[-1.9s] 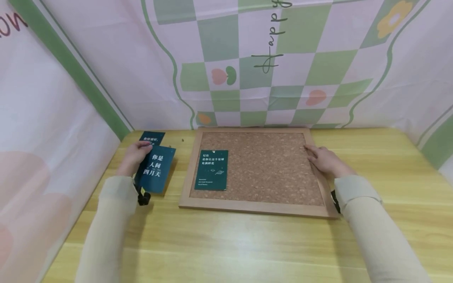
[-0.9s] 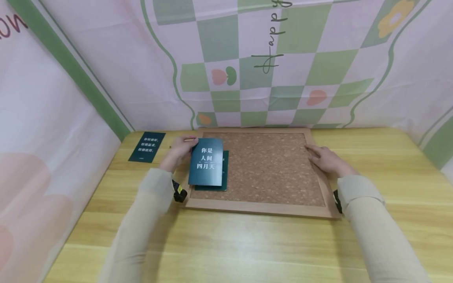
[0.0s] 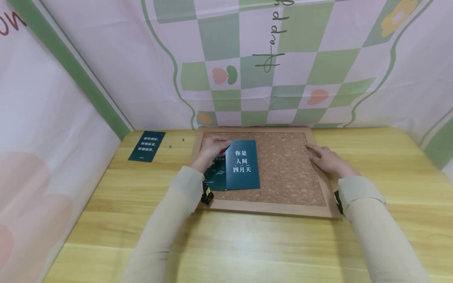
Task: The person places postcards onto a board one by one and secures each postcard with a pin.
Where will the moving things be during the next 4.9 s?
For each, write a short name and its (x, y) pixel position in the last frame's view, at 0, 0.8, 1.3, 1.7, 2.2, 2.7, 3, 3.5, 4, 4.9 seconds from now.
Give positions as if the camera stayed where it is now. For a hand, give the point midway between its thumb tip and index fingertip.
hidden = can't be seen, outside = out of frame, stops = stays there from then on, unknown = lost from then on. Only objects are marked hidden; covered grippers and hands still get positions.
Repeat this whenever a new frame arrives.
teal postcard with large white characters 你是人间四月天: (242, 164) (249, 167) (250, 169) stops
left hand: (239, 140) (247, 147) (249, 150) (249, 151) (250, 151) (250, 151) (250, 151) (248, 150) (238, 144) (196, 130)

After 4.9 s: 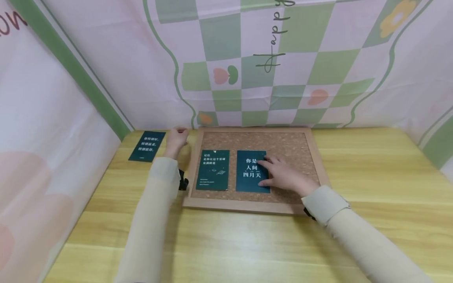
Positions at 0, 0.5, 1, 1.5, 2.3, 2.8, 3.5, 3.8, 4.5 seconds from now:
small metal pushpin: hidden hidden hidden hidden hidden hidden hidden (234, 139) (248, 148)
left hand: (196, 130) (176, 138) (176, 145) (178, 147) (184, 147) (196, 138) (230, 136) (243, 138) (257, 145)

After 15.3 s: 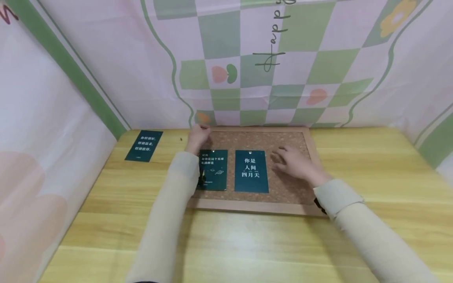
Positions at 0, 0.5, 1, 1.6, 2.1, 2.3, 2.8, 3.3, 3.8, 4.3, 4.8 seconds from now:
left hand: (219, 128) (182, 128) (160, 136) (147, 147) (148, 149) (148, 150) (148, 152) (145, 155) (143, 156) (142, 153) (145, 151)
right hand: (282, 157) (305, 147) (312, 150) (315, 153) stops

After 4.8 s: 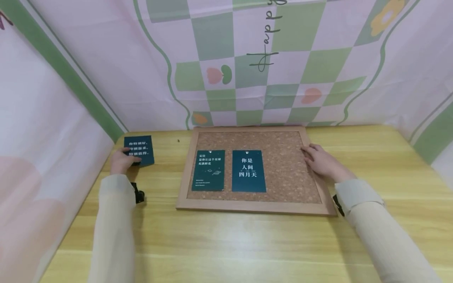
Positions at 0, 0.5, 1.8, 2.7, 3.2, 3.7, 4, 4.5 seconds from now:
dark green postcard with three text lines starting 你特别好: (139, 151) (145, 146) (196, 140) (238, 147) (257, 152) (267, 155) (271, 157) (276, 160)
left hand: (143, 153) (142, 145) (196, 141) (237, 145) (256, 152) (265, 156) (269, 157) (274, 159)

